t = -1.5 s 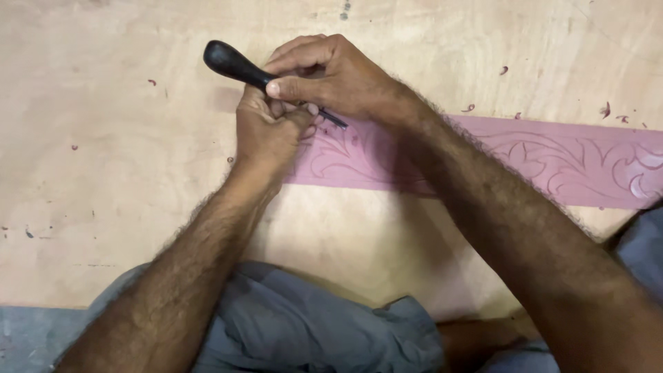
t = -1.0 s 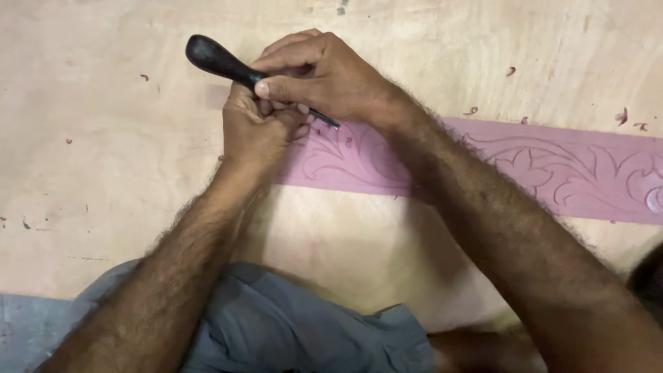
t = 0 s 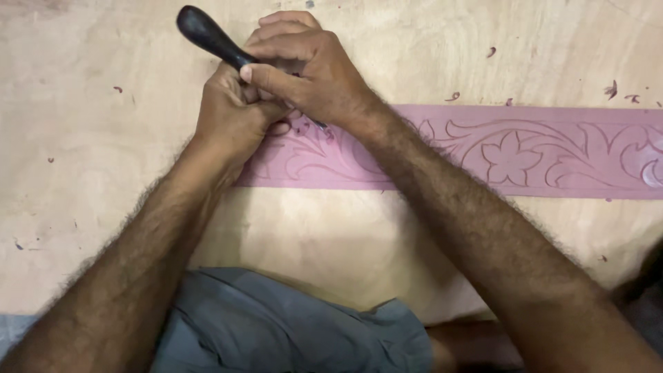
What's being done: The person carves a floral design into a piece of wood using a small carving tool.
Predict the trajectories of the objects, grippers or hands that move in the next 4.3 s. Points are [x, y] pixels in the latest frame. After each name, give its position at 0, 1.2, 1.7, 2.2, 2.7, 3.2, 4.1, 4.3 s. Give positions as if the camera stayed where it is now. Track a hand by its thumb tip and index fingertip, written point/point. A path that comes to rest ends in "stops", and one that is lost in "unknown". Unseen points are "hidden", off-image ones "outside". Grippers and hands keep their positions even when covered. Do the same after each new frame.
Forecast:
black-handled carving tool: [257, 70] [272, 74] [263, 67] [268, 70] [288, 76] [405, 58] [472, 217] [389, 217]
left hand: [286, 101]/[276, 64] [291, 109]/[292, 79] [295, 94]/[290, 68] [296, 102]/[295, 73] [298, 113]/[301, 97] [279, 157]/[288, 125] [338, 237]/[342, 243] [371, 218]/[360, 239]
right hand: [250, 78]/[245, 59] [270, 72]/[271, 62] [253, 73]/[256, 58] [256, 80]/[261, 52] [277, 75]/[300, 77] [417, 42]/[414, 59] [467, 240]/[469, 220] [394, 242]/[395, 212]

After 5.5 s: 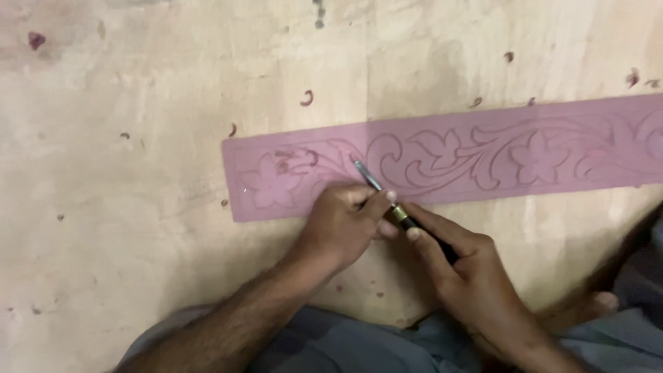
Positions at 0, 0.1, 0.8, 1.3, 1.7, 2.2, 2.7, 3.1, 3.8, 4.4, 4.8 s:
black-handled carving tool: [403, 219] [402, 215] [416, 226] [411, 231] [405, 232] [416, 231] [422, 194] [421, 215] [403, 221] [401, 231] [400, 222]
left hand: [396, 197]/[395, 221] [392, 192]/[395, 217] [398, 218]/[389, 243] [397, 210]/[395, 231] [396, 204]/[395, 227] [405, 205]/[401, 228] [389, 197]/[387, 211] [382, 209]/[372, 209] [390, 198]/[389, 220] [390, 208]/[390, 225] [392, 197]/[389, 217]
right hand: [416, 241]/[406, 205] [414, 228]/[402, 196] [425, 246]/[417, 213] [419, 251]/[410, 218] [417, 252]/[410, 217] [422, 254]/[414, 222] [436, 213]/[424, 183] [432, 238]/[422, 205] [412, 240]/[408, 210] [408, 253]/[408, 219] [406, 244]/[406, 213]

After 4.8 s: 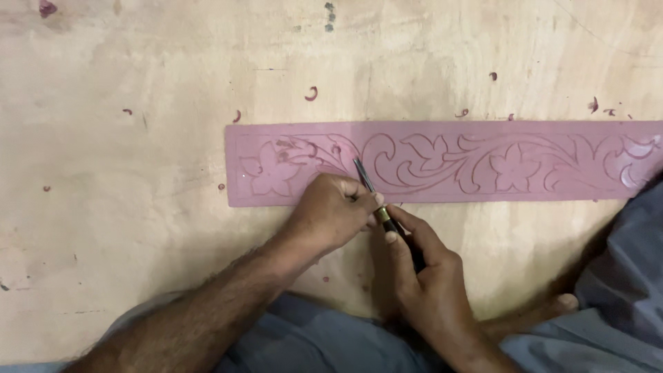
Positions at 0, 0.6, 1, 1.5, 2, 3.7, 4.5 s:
black-handled carving tool: [385, 220] [422, 176] [431, 177] [433, 190] [439, 201] [289, 58] [285, 67]
left hand: [379, 197]/[375, 216] [350, 179]/[354, 163] [324, 210]/[330, 146] [319, 184]/[332, 145] [316, 180]/[331, 156] [310, 89]/[291, 52] [308, 92]/[291, 61]
right hand: [391, 239]/[391, 211] [427, 200]/[426, 167] [431, 203]/[434, 165] [433, 216]/[432, 177] [444, 228]/[439, 191] [267, 32]/[278, 36] [255, 20]/[269, 43]

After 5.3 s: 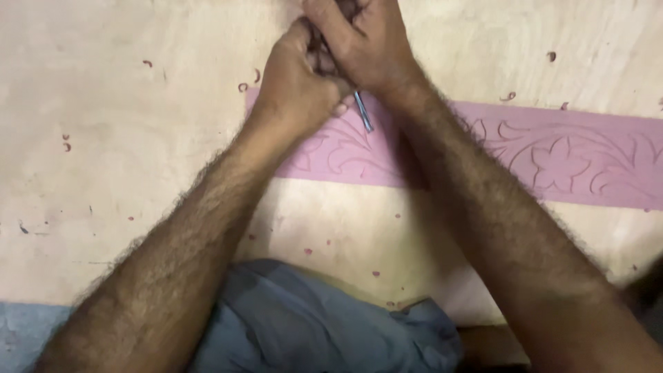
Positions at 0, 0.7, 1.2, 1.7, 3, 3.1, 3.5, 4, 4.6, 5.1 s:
black-handled carving tool: [334, 57] [341, 93] [337, 50] [339, 50] [328, 71] [331, 49] [337, 40] [327, 63] [338, 44] [332, 45]
left hand: [351, 81]/[341, 44] [359, 113]/[348, 87] [348, 68]/[348, 30] [348, 67]/[350, 29] [344, 96]/[342, 69] [344, 82]/[342, 52] [347, 71]/[349, 44] [344, 89]/[340, 68] [347, 79]/[349, 52] [339, 76]/[344, 55]
right hand: outside/[321, 23] [309, 40]/[309, 18] [324, 10]/[316, 19] [325, 9]/[321, 19] [319, 56]/[334, 58] [322, 45]/[330, 44] [331, 27]/[331, 23] [316, 59]/[329, 63] [331, 32]/[337, 33] [321, 47]/[329, 45]

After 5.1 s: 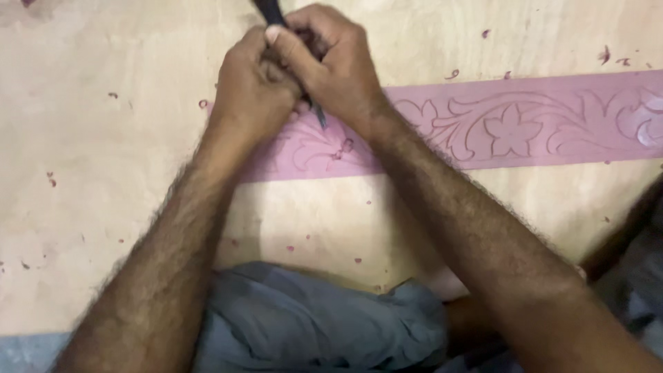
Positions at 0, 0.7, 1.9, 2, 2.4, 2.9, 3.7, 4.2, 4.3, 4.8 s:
black-handled carving tool: [285, 44] [288, 85] [280, 98] [284, 110] [272, 80] [271, 88] [263, 112] [204, 105] [159, 95] [237, 101]
left hand: [298, 73]/[300, 52] [304, 110]/[299, 88] [297, 123]/[294, 104] [302, 128]/[298, 112] [292, 102]/[288, 90] [295, 116]/[288, 98] [291, 133]/[281, 120] [249, 114]/[230, 102] [207, 99]/[188, 89] [274, 117]/[248, 105]
right hand: [273, 47]/[282, 44] [274, 78]/[297, 75] [263, 96]/[284, 89] [270, 108]/[288, 98] [259, 80]/[270, 74] [261, 101]/[270, 87] [263, 128]/[263, 105] [298, 115]/[295, 85] [336, 183]/[328, 139] [386, 131]/[380, 129]

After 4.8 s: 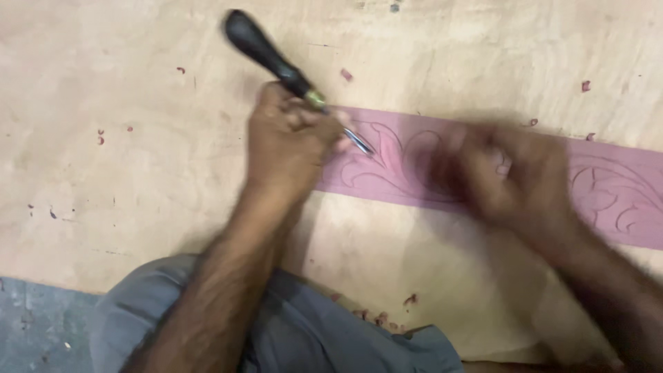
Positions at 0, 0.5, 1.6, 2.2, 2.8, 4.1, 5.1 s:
black-handled carving tool: [302, 89] [335, 90] [330, 106] [325, 103] [330, 130] [329, 129] [345, 152]
left hand: [335, 113]/[312, 95] [359, 125]/[350, 98] [358, 137]/[345, 124] [350, 135]/[341, 115] [362, 148]/[349, 134] [359, 152]/[346, 133] [377, 162]/[363, 155]
right hand: [449, 152]/[440, 148] [316, 40]/[316, 54] [312, 112]/[322, 99] [312, 114]/[315, 98] [317, 140]/[322, 122] [321, 142]/[321, 123] [334, 159]/[345, 143]

